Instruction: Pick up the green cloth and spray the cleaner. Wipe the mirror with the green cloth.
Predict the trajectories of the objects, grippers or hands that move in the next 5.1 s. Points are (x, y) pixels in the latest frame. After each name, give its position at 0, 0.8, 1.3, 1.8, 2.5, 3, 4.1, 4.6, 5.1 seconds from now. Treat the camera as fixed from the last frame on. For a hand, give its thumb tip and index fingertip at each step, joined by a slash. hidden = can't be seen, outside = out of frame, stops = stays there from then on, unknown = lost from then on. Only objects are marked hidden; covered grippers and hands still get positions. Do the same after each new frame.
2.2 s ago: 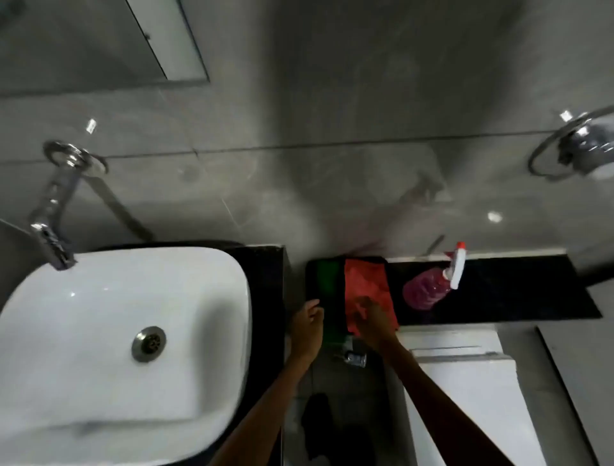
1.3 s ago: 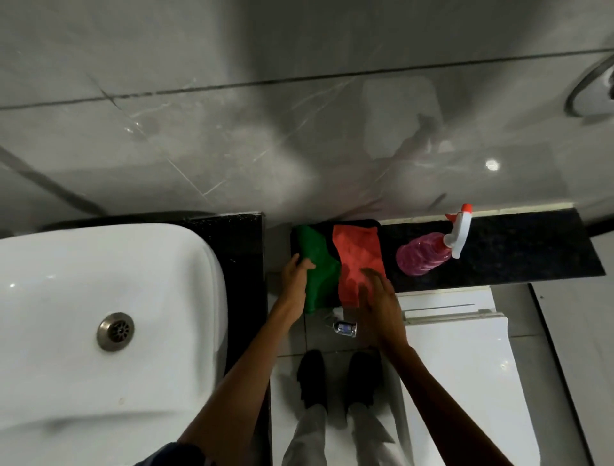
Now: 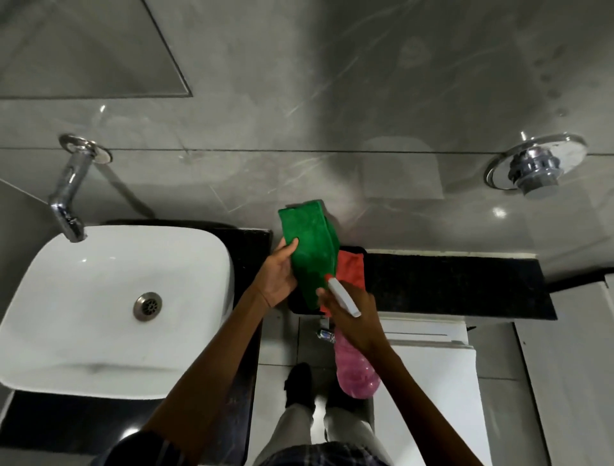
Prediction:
green cloth: (311, 248) (316, 260) (316, 272) (315, 285) (151, 169) hidden hidden hidden hidden
pink spray bottle: (352, 351) (367, 355) (394, 283) (405, 277) hidden hidden hidden hidden hidden
left hand: (298, 244)/(307, 232) (305, 254)/(314, 244) (303, 264)/(313, 253) (301, 272)/(308, 261) (92, 133)/(115, 106) outside outside outside outside
right hand: (321, 291)/(327, 303) (334, 299)/(345, 317) (388, 259)/(401, 248) (400, 288)/(437, 262) (125, 110)/(132, 120) unknown

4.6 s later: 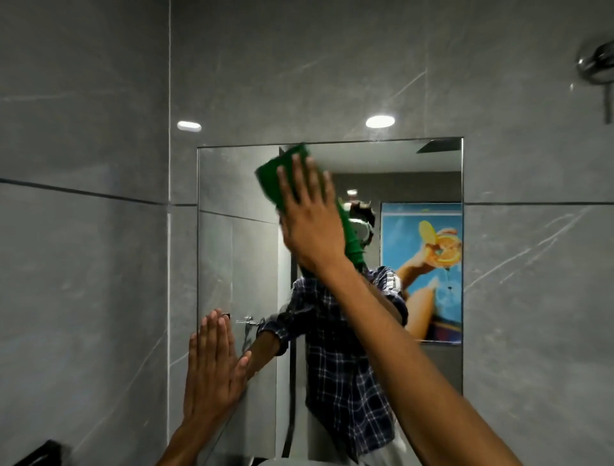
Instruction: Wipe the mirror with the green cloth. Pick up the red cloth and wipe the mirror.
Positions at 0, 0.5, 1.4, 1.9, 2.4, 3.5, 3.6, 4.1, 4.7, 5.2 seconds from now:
green cloth: (302, 192) (273, 187) (314, 341) (336, 364) outside outside outside outside outside hidden
red cloth: outside outside outside outside outside outside outside outside outside (413, 385)
left hand: (240, 353)/(220, 318) (242, 353)/(222, 317) (240, 352)/(220, 317) (240, 354)/(218, 320) outside outside outside outside outside (389, 371)/(382, 350)
right hand: (284, 208)/(290, 167) (253, 193)/(269, 151) (298, 364)/(280, 322) (317, 376)/(333, 338) outside outside outside outside outside (406, 396)/(414, 367)

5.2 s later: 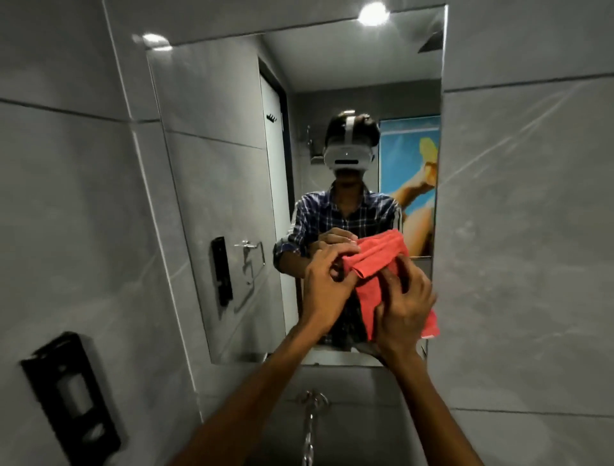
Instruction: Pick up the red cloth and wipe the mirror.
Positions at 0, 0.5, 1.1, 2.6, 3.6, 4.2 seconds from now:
red cloth: (386, 277) (346, 254) (344, 229) (380, 96) (387, 128) (363, 298)
left hand: (363, 266)/(357, 249) (223, 283)/(203, 257) (223, 282)/(202, 255) (226, 258)/(204, 227) (226, 259)/(203, 226) (232, 284)/(209, 255)
right hand: (382, 287)/(388, 263) (321, 252)/(339, 224) (315, 217)/(340, 190) (352, 81)/(390, 40) (353, 115)/(390, 88) (363, 322)/(347, 289)

